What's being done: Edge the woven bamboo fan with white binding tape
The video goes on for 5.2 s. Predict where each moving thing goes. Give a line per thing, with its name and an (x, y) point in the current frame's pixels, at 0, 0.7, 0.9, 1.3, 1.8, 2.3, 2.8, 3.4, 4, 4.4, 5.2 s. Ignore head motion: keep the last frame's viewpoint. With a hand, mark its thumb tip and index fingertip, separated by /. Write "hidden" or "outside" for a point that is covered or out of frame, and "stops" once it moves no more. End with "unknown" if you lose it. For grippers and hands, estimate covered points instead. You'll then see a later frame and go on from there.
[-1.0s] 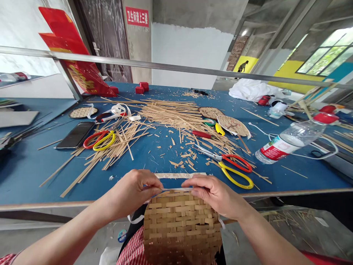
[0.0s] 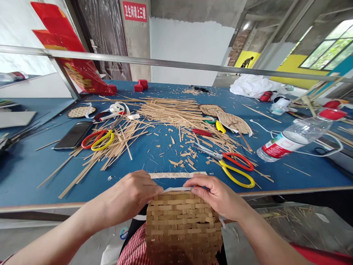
woven bamboo fan: (183, 229) (183, 228) (182, 229) (182, 228) (182, 226) (181, 227) (181, 228) (182, 228) (185, 227) (185, 224) (189, 224)
left hand: (160, 196)/(163, 202) (156, 195)/(166, 193) (155, 196)/(165, 196) (155, 190)/(161, 194) (156, 178)/(160, 184) (154, 191)/(157, 198) (154, 200)/(157, 209) (158, 205)/(165, 204) (165, 194)/(170, 202) (166, 191)/(170, 200) (172, 192)/(176, 199)
right hand: (192, 188)/(183, 189) (182, 182)/(182, 193) (183, 185)/(184, 197) (184, 185)/(185, 197) (183, 182)/(186, 194) (184, 183)/(188, 195) (184, 184)/(190, 197) (189, 183)/(194, 197) (186, 186)/(185, 195) (192, 182)/(187, 189) (184, 180)/(186, 195)

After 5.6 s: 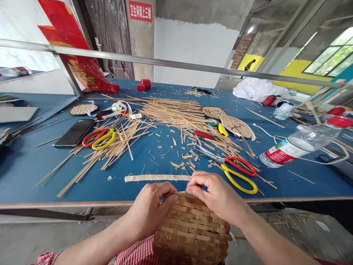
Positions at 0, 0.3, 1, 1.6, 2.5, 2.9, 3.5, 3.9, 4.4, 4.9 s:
woven bamboo fan: (191, 230) (191, 230) (190, 230) (188, 233) (189, 234) (188, 236) (187, 235) (187, 232) (184, 232) (185, 234)
white binding tape: (181, 192) (182, 193) (180, 188) (179, 194) (177, 195) (173, 199) (176, 196) (176, 191) (172, 196) (170, 200)
left hand: (174, 195)/(177, 202) (174, 195)/(179, 201) (174, 182)/(178, 193) (170, 195)/(173, 201) (167, 207)/(175, 197) (165, 211)/(173, 204) (165, 200)/(171, 201) (167, 190)/(170, 193) (161, 210)/(170, 207) (160, 212)/(168, 211)
right hand: (189, 186)/(191, 197) (188, 185)/(190, 199) (188, 185)/(189, 198) (186, 187)/(189, 201) (180, 186)/(182, 199) (177, 193)/(179, 203) (179, 185)/(183, 201) (180, 184)/(191, 199) (178, 184)/(182, 200) (179, 192)/(180, 206)

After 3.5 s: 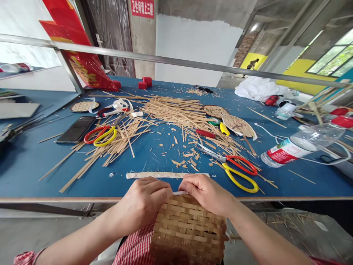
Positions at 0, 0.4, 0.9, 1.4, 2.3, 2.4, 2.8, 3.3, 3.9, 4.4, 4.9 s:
woven bamboo fan: (189, 231) (188, 228) (186, 228) (186, 230) (188, 230) (189, 230) (193, 228) (195, 226) (194, 226) (195, 227) (196, 229)
white binding tape: (178, 193) (177, 188) (174, 193) (172, 197) (171, 196) (171, 195) (178, 191) (173, 192) (180, 188) (180, 190) (182, 192)
left hand: (167, 196)/(173, 198) (168, 187)/(172, 190) (163, 206)/(171, 203) (162, 208)/(169, 207) (164, 204)/(172, 193) (168, 203)/(175, 191) (175, 196)/(183, 193) (174, 204)/(180, 182) (172, 187)/(179, 195) (172, 190)/(178, 197) (176, 194)/(183, 201)
right hand: (181, 183)/(184, 198) (182, 181)/(193, 196) (180, 181)/(184, 197) (181, 189)/(182, 202) (186, 191)/(190, 200) (186, 190)/(190, 200) (187, 179)/(187, 192) (186, 184)/(190, 194) (187, 182)/(193, 194) (188, 184)/(193, 197) (190, 184)/(194, 198)

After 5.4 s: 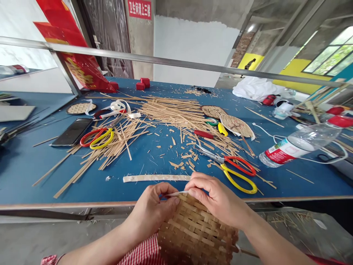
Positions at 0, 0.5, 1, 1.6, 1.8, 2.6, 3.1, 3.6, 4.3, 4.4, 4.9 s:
woven bamboo fan: (197, 231) (198, 226) (198, 226) (200, 229) (200, 230) (201, 235) (205, 236) (205, 227) (185, 194) (183, 194) (179, 186)
white binding tape: (178, 193) (180, 189) (180, 190) (183, 192) (183, 193) (176, 198) (175, 198) (183, 182) (201, 148) (200, 149) (200, 145)
left hand: (178, 198)/(180, 203) (181, 195)/(181, 199) (181, 194)/(179, 196) (181, 195)/(180, 196) (181, 196)/(181, 199) (182, 202)/(185, 205) (186, 202)/(185, 201) (191, 190)/(186, 179) (189, 143)/(199, 148) (192, 141)/(197, 148) (188, 137)/(191, 143)
right hand: (190, 188)/(187, 197) (188, 178)/(191, 193) (188, 183)/(190, 194) (189, 187)/(195, 196) (190, 188)/(194, 197) (191, 192)/(192, 199) (190, 193)/(195, 200) (198, 179)/(201, 188) (208, 150)/(206, 157) (207, 152)/(205, 160) (209, 149)/(206, 159)

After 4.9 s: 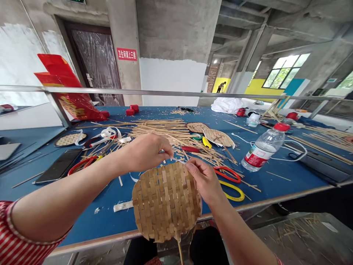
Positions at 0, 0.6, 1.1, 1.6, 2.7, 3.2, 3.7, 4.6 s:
woven bamboo fan: (167, 202) (165, 207) (164, 205) (163, 202) (176, 206) (173, 207) (169, 217) (161, 254)
white binding tape: (180, 160) (174, 168) (175, 169) (175, 164) (187, 175) (183, 176) (178, 188) (166, 214)
left hand: (168, 155)/(172, 160) (166, 169)/(166, 178) (169, 175)/(172, 177) (168, 165)/(168, 172) (179, 174)/(180, 181) (178, 177)/(180, 183) (174, 187)/(175, 193) (163, 211)/(163, 221)
right hand: (188, 163)/(188, 172) (183, 167)/(184, 176) (185, 167)/(187, 177) (185, 165)/(186, 175) (191, 173)/(194, 182) (186, 174)/(185, 181) (182, 187)/(179, 192) (173, 212)/(173, 221)

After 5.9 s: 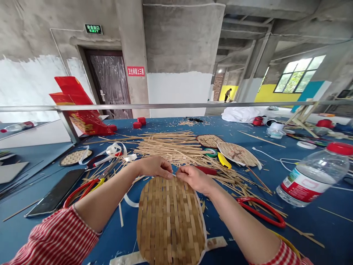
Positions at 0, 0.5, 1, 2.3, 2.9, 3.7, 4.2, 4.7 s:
woven bamboo fan: (171, 219) (173, 216) (174, 215) (177, 213) (178, 216) (178, 216) (178, 214) (175, 213)
left hand: (174, 179)/(172, 178) (164, 173)/(173, 173) (169, 173)/(170, 175) (174, 172)/(173, 178) (175, 174)/(170, 179) (176, 175)/(176, 174) (177, 175)/(177, 170) (166, 173)/(172, 176)
right hand: (176, 174)/(178, 180) (179, 174)/(180, 179) (180, 174)/(182, 180) (184, 174)/(185, 179) (179, 175)/(180, 178) (180, 176)/(179, 177) (182, 172)/(180, 177) (178, 176)/(178, 178)

